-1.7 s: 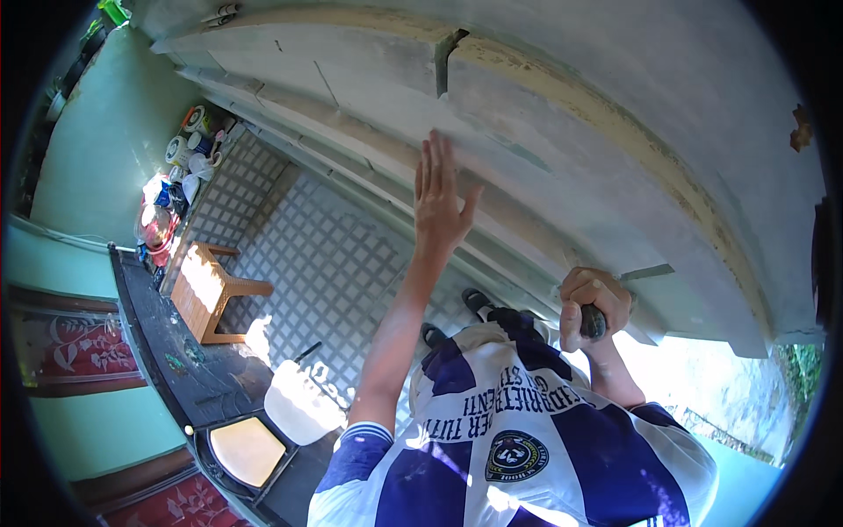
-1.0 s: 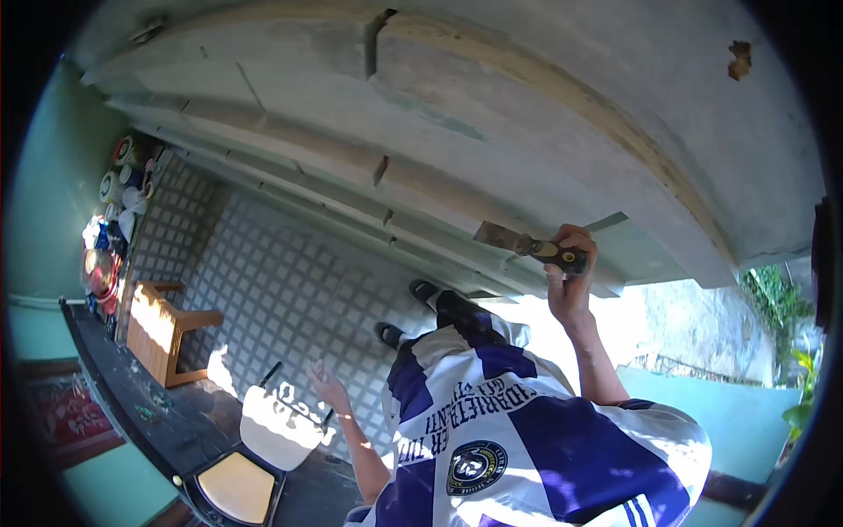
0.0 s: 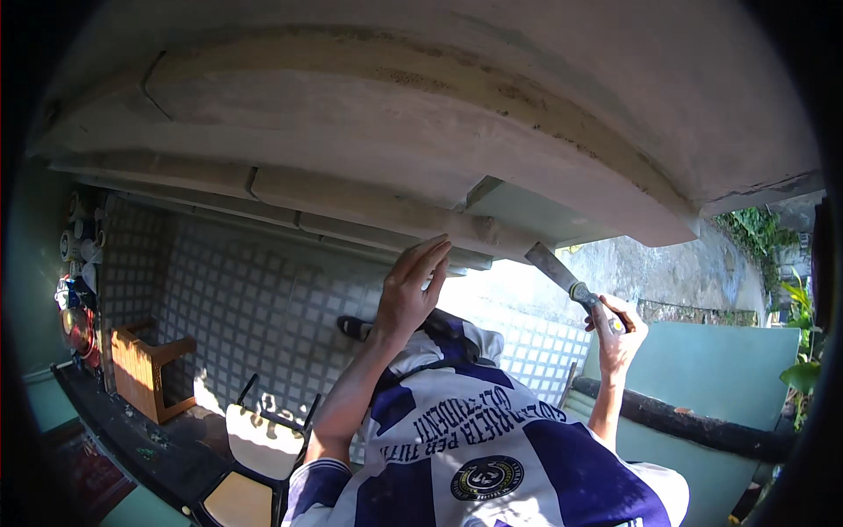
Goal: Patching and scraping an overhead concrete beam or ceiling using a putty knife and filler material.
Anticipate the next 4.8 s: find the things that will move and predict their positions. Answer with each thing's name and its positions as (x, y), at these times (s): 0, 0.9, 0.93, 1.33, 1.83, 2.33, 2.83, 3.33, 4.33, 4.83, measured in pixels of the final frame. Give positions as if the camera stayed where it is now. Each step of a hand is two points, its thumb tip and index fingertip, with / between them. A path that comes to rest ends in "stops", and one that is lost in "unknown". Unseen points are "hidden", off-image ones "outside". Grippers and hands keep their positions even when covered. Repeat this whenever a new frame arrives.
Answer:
putty knife with black and yellow handle: (577, 290) (511, 286) (510, 286) (491, 285) (481, 283) (463, 269) (467, 263) (430, 277) (494, 252) (528, 268)
left hand: (442, 264)/(444, 242) (474, 238)/(474, 223) (475, 238)/(474, 223) (467, 239)/(469, 224) (361, 284)/(364, 268) (307, 287)/(310, 269) (353, 306)/(361, 288) (363, 281)/(367, 263) (406, 264)/(408, 248) (453, 247)/(452, 228)
right hand: (594, 307)/(599, 295) (516, 305)/(531, 304) (513, 305)/(528, 304) (485, 305)/(505, 305) (469, 302)/(484, 307) (452, 282)/(470, 296) (454, 284)/(475, 287) (425, 304)/(443, 276) (503, 266)/(498, 247) (538, 290)/(534, 262)

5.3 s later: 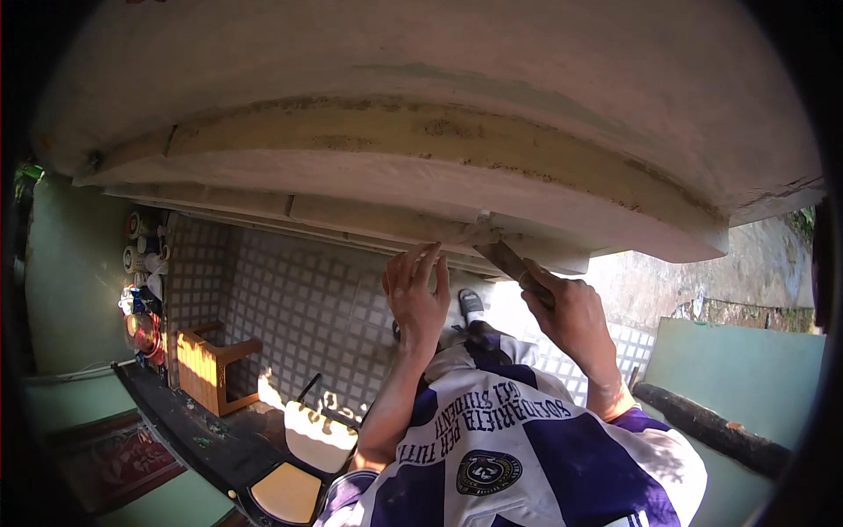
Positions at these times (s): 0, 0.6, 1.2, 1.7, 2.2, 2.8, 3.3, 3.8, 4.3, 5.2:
putty knife with black and yellow handle: (523, 275) (524, 273) (517, 266) (532, 253) (525, 252) (500, 272) (396, 279) (388, 312) (335, 250) (332, 216)
left hand: (443, 263)/(440, 246) (460, 264)/(472, 241) (399, 275)/(399, 260) (404, 275)/(403, 259) (406, 277)/(405, 263) (402, 275)/(395, 259) (410, 310)/(374, 288) (405, 265)/(378, 246) (300, 201)/(248, 206) (242, 188)/(241, 208)
right hand: (531, 298)/(531, 265) (533, 291)/(533, 268) (521, 283)/(521, 267) (539, 270)/(538, 254) (531, 270)/(531, 254) (506, 296)/(506, 269) (427, 295)/(403, 271) (391, 331)/(409, 326) (361, 340)/(403, 309) (358, 276)/(395, 275)

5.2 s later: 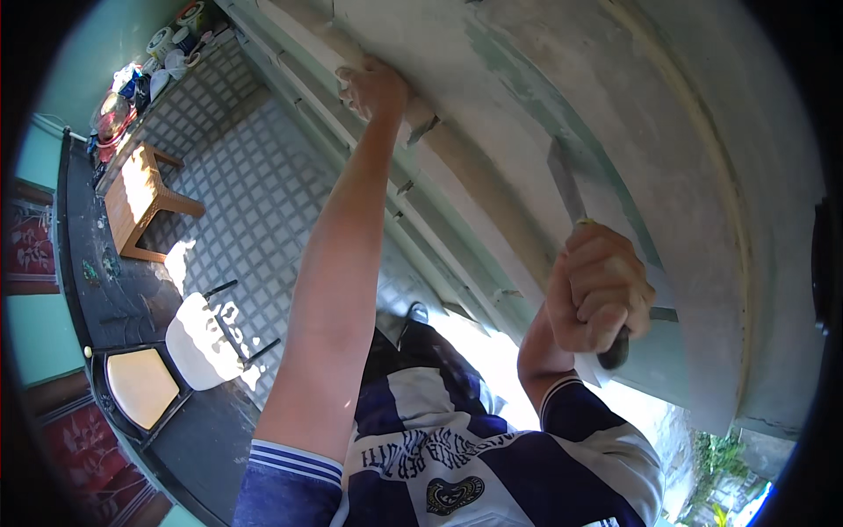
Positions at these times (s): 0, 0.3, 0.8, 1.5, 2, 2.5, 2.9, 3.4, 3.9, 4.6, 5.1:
putty knife with black and yellow handle: (582, 224) (584, 248) (589, 237) (586, 205) (581, 195) (562, 279) (550, 298) (535, 260) (542, 249) (584, 184) (594, 154)
right hand: (596, 319)/(587, 329) (610, 343)/(587, 342) (603, 295)/(581, 314) (595, 286)/(580, 301) (621, 282)/(590, 297) (543, 282)/(554, 299) (521, 298)/(542, 322) (509, 294)/(533, 319) (525, 285)/(540, 318) (594, 253)/(591, 285) (633, 232)/(628, 211)

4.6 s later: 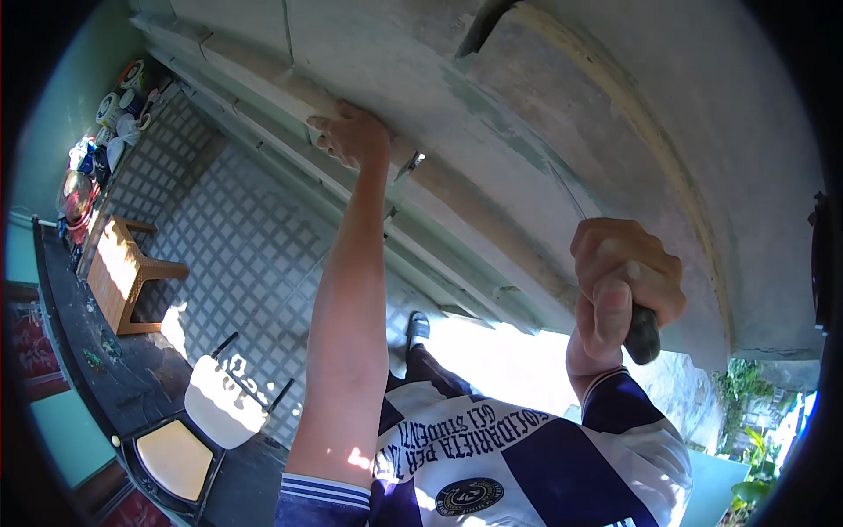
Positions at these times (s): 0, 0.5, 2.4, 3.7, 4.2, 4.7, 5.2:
putty knife with black and yellow handle: (587, 227) (595, 205) (589, 222) (596, 233) (586, 249) (607, 254) (572, 238)
right hand: (605, 287)/(598, 294) (627, 260)/(622, 246) (621, 307)/(596, 301) (632, 326)/(607, 307) (619, 331)/(595, 320) (641, 344)/(615, 326) (612, 319)/(587, 309)

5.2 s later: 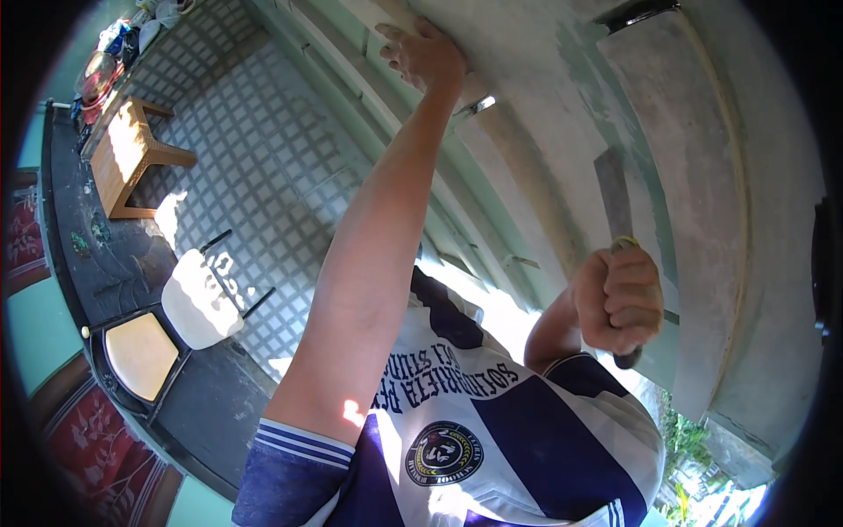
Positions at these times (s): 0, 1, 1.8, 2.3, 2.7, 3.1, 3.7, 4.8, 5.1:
putty knife with black and yellow handle: (624, 241) (644, 248) (643, 254) (637, 261) (643, 254) (593, 238) (647, 241) (647, 242) (649, 249)
right hand: (638, 334)/(613, 314) (660, 342)/(631, 324) (636, 357)/(620, 322) (631, 324)/(640, 310) (635, 289)/(649, 294) (597, 266)/(594, 227) (626, 265)/(639, 210) (635, 252)/(643, 204) (636, 264)/(646, 212)

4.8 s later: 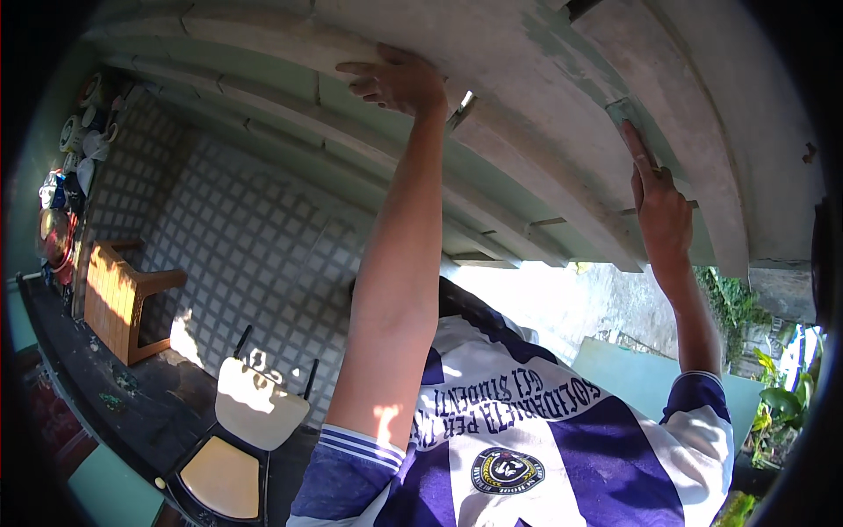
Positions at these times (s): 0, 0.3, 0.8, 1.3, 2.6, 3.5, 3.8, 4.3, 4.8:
putty knife with black and yellow handle: (643, 155) (646, 160) (641, 150) (628, 130) (634, 153) (612, 133) (621, 126) (619, 128) (636, 145)
right hand: (636, 168)/(629, 128) (640, 177)/(633, 133) (650, 171)/(625, 123) (639, 156)/(614, 102) (641, 171)/(621, 121) (621, 160)/(603, 105) (629, 149)/(609, 91) (627, 153)/(608, 102) (642, 162)/(627, 108)

